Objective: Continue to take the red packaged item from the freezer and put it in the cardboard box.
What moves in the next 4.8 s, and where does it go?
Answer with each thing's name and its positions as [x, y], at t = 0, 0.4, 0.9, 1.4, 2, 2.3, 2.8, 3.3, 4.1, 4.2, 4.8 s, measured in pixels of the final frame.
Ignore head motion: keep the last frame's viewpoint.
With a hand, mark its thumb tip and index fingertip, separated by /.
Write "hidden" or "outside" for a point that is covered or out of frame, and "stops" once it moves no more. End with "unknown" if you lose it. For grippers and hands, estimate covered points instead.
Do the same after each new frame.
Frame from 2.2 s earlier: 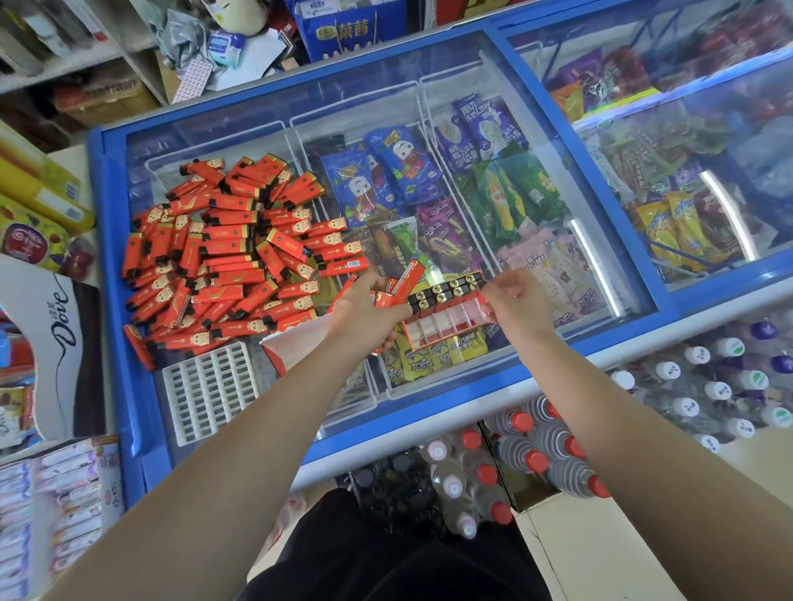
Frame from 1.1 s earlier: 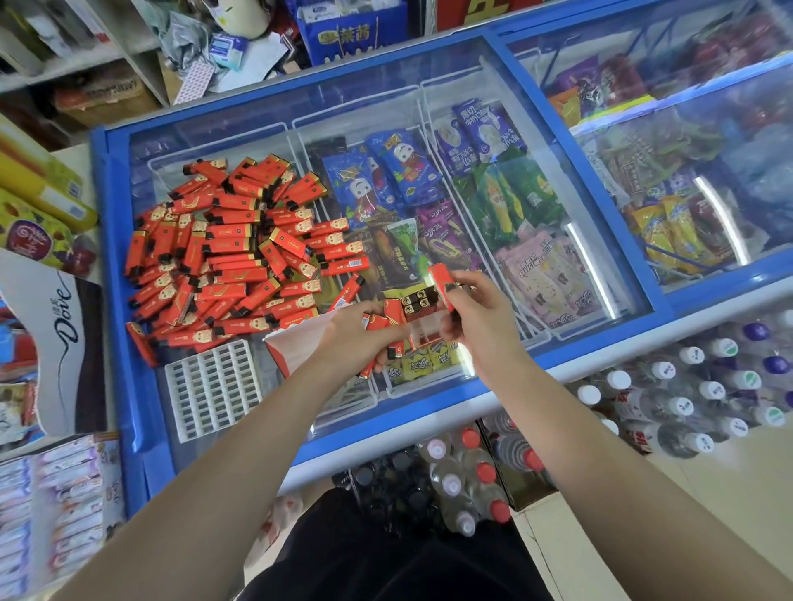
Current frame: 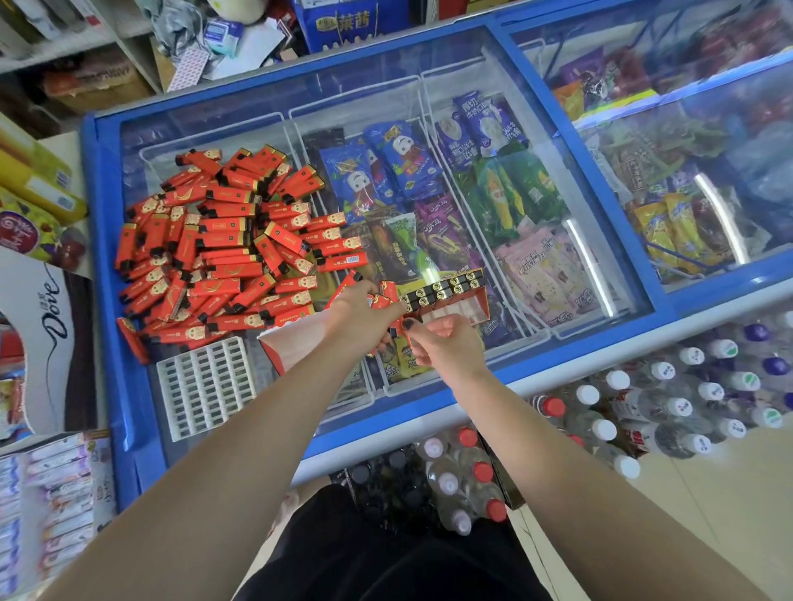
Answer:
red lighter: [390, 297] [391, 303] [432, 312] [436, 312] [422, 315] hidden hidden hidden hidden hidden hidden
red lighter: hidden hidden hidden hidden [391, 328] [409, 324] [465, 313] [455, 303] hidden hidden hidden
red lighter: hidden hidden hidden hidden hidden [378, 311] [390, 333] [407, 332] [442, 313] [451, 312] [472, 306]
left hand: [402, 300]/[379, 288] [398, 290]/[379, 282] [404, 303]/[393, 303] [408, 315]/[398, 305] [393, 307]/[392, 300] [408, 300]/[397, 296] [394, 303]/[398, 298] [405, 299]/[401, 294] [426, 311]/[416, 299] [429, 320]/[424, 307] [416, 308]/[415, 283]
right hand: [408, 325]/[423, 331] [408, 327]/[413, 335] [457, 318]/[448, 308] [440, 318]/[430, 308] [427, 314]/[436, 329] [413, 340]/[418, 333] [482, 310]/[472, 304] [447, 310]/[455, 300] [465, 316]/[457, 314] [474, 308]/[468, 306] [498, 299]/[489, 298]

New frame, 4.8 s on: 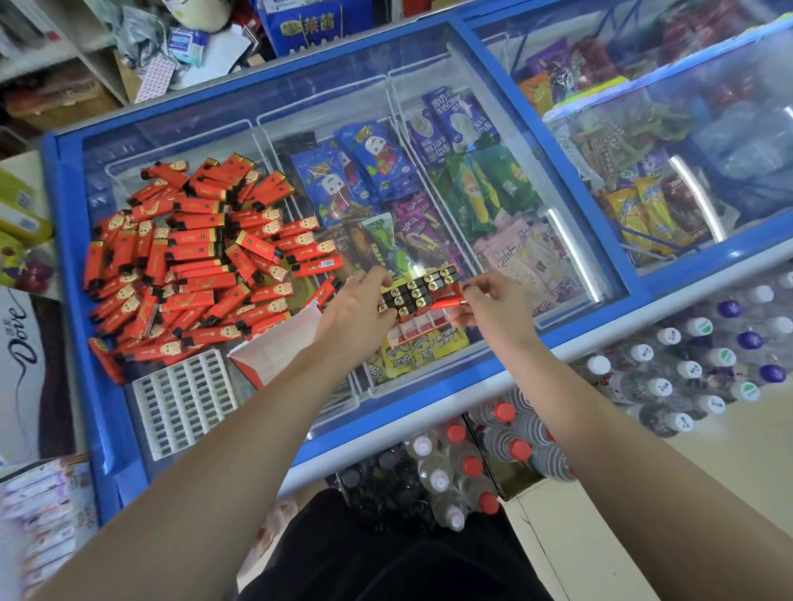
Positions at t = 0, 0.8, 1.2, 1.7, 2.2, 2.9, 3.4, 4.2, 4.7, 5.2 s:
red cardboard display box with slots: [421, 306] [421, 306] [401, 301] stops
bunch of red lighters: hidden hidden hidden hidden hidden hidden hidden [54, 220] [30, 247] [116, 331]
red lighter: hidden hidden hidden hidden hidden hidden hidden hidden [136, 219] [166, 266]
left hand: [392, 308]/[390, 283] [389, 303]/[386, 283] [261, 284]/[264, 272] [155, 286]/[136, 267] [164, 263]/[146, 251] [140, 218]/[134, 201] [164, 213]/[160, 188] [78, 202]/[74, 214] [59, 239]/[45, 252] [109, 351]/[93, 340]
right hand: [473, 293]/[464, 293] [439, 290]/[448, 318] [386, 256]/[392, 269] [221, 267]/[219, 250] [200, 260]/[201, 229] [180, 228]/[172, 192] [176, 189]/[170, 172] [184, 191]/[167, 171] [124, 218]/[127, 205] [150, 247]/[144, 250]

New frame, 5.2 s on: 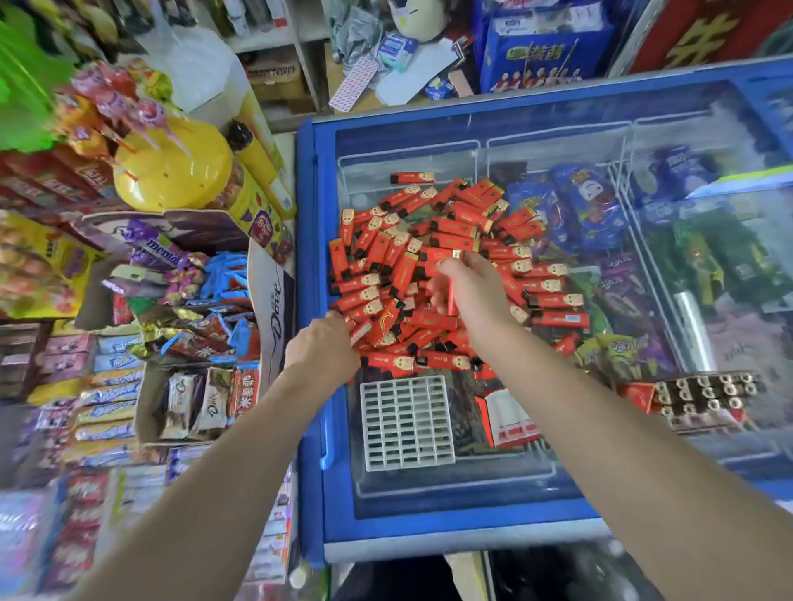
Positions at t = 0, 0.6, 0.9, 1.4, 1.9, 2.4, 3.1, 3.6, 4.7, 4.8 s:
bunch of red lighters: [356, 330] [381, 319] [396, 320] [389, 307] [518, 366] [456, 362] [399, 356] [390, 356] stops
red lighter: [454, 291] [484, 309] [554, 315] [601, 312] [633, 389] [519, 324] hidden hidden hidden hidden
left hand: [348, 348]/[333, 332] [387, 333]/[363, 324] [392, 336]/[370, 296] [409, 322]/[378, 307] [542, 394]/[536, 392] [487, 379]/[475, 375] [439, 366]/[418, 366] [421, 357]/[414, 362] [417, 358]/[413, 356] [421, 353]/[410, 354]
right hand: [443, 269]/[439, 270] [473, 323]/[474, 317] [540, 323]/[549, 309] [585, 311]/[591, 305] [639, 361]/[637, 356] [517, 325]/[501, 316] [481, 319]/[460, 307] [491, 320]/[465, 300] [454, 321]/[445, 310] [455, 321]/[453, 314]

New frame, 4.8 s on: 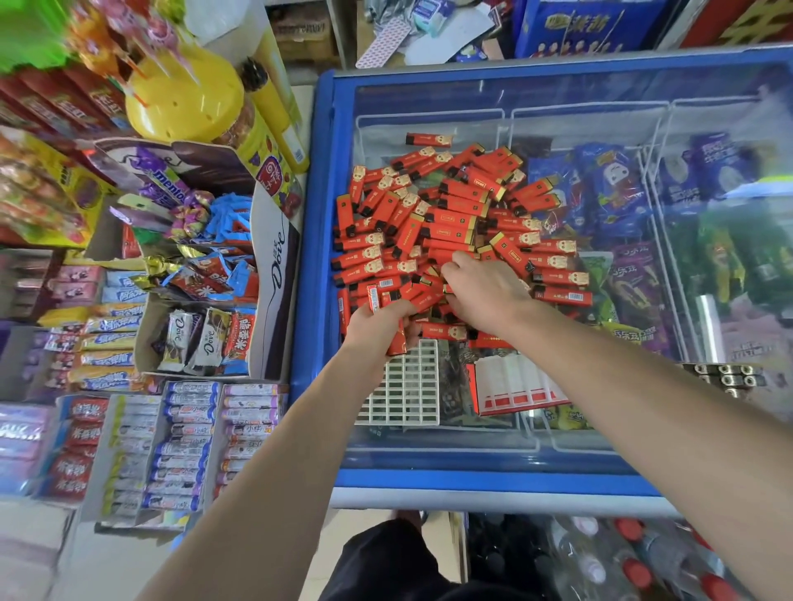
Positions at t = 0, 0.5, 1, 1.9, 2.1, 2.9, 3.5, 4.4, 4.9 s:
red cardboard display box with slots: [721, 379] [721, 379] [721, 379] [702, 399] [697, 396] [707, 395] stops
bunch of red lighters: [388, 310] [451, 295] [553, 349] [634, 375] [630, 376] [628, 379] [603, 379] [610, 397] [617, 397]
red lighter: hidden [524, 305] [710, 391] outside [781, 409] [765, 436] [698, 418] [665, 413] [657, 402]
red lighter: hidden [506, 296] [682, 386] [761, 407] [754, 401] [746, 393] hidden hidden hidden
left hand: [416, 314]/[405, 314] [504, 286]/[467, 293] [590, 349]/[575, 364] [669, 393]/[640, 396] [656, 390]/[643, 396] [662, 388]/[645, 397] [637, 386]/[619, 403] [653, 407]/[629, 415] [658, 404]/[640, 419]
right hand: [454, 287]/[453, 280] [486, 330]/[494, 326] [656, 391]/[692, 338] [769, 405]/[788, 415] [733, 407]/[762, 399] [776, 409]/[762, 401] [684, 434]/[693, 416] [680, 426]/[671, 413] [672, 407]/[671, 416]

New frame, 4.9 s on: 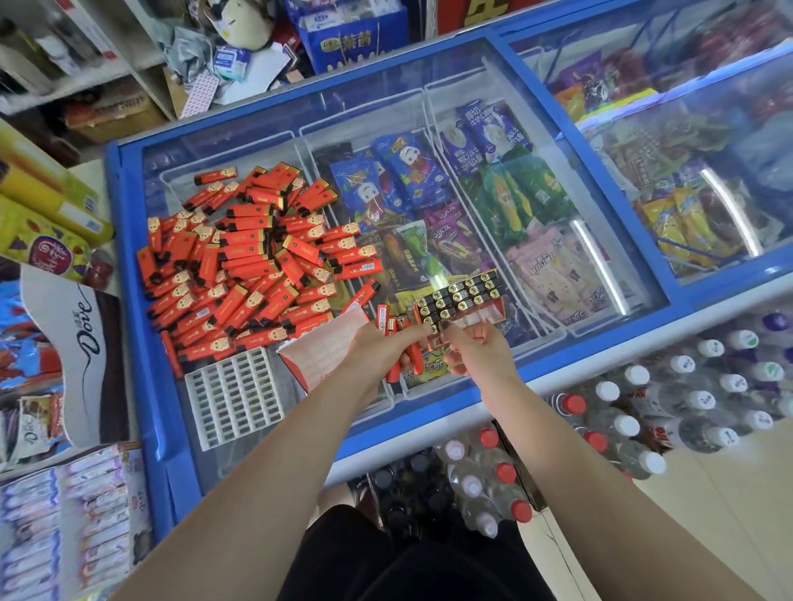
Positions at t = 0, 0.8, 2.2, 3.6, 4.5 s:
red lighter: [414, 353] [464, 347] [451, 322] hidden hidden
red lighter: hidden hidden [414, 350] [482, 323] [469, 317]
left hand: [426, 328]/[423, 345] [430, 317]/[424, 334] [417, 308]/[423, 327] [416, 317]/[419, 332] [427, 309]/[432, 341]
right hand: [445, 326]/[457, 334] [457, 366]/[454, 319] [458, 311]/[465, 330] [489, 318]/[493, 299] [475, 319]/[481, 314]

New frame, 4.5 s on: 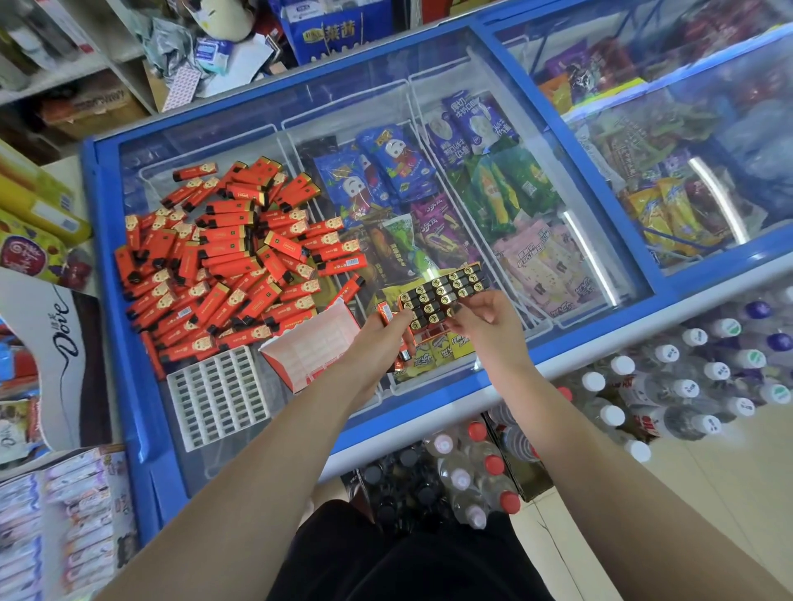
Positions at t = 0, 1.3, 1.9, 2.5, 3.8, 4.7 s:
bunch of red lighters: [394, 327] [406, 313] [411, 321] hidden hidden hidden
red lighter: [388, 316] [498, 302] [468, 306] hidden hidden hidden
red lighter: hidden hidden hidden [434, 315] [495, 298] [482, 307]
left hand: [410, 304]/[416, 336] [418, 315]/[415, 317] [423, 316]/[425, 319] [425, 302]/[426, 302] [418, 318]/[417, 287] [416, 317]/[415, 287]
right hand: [459, 313]/[465, 308] [528, 304]/[513, 299] [474, 301]/[469, 301] [493, 292]/[485, 317] [507, 290]/[501, 282] [485, 297]/[490, 300]

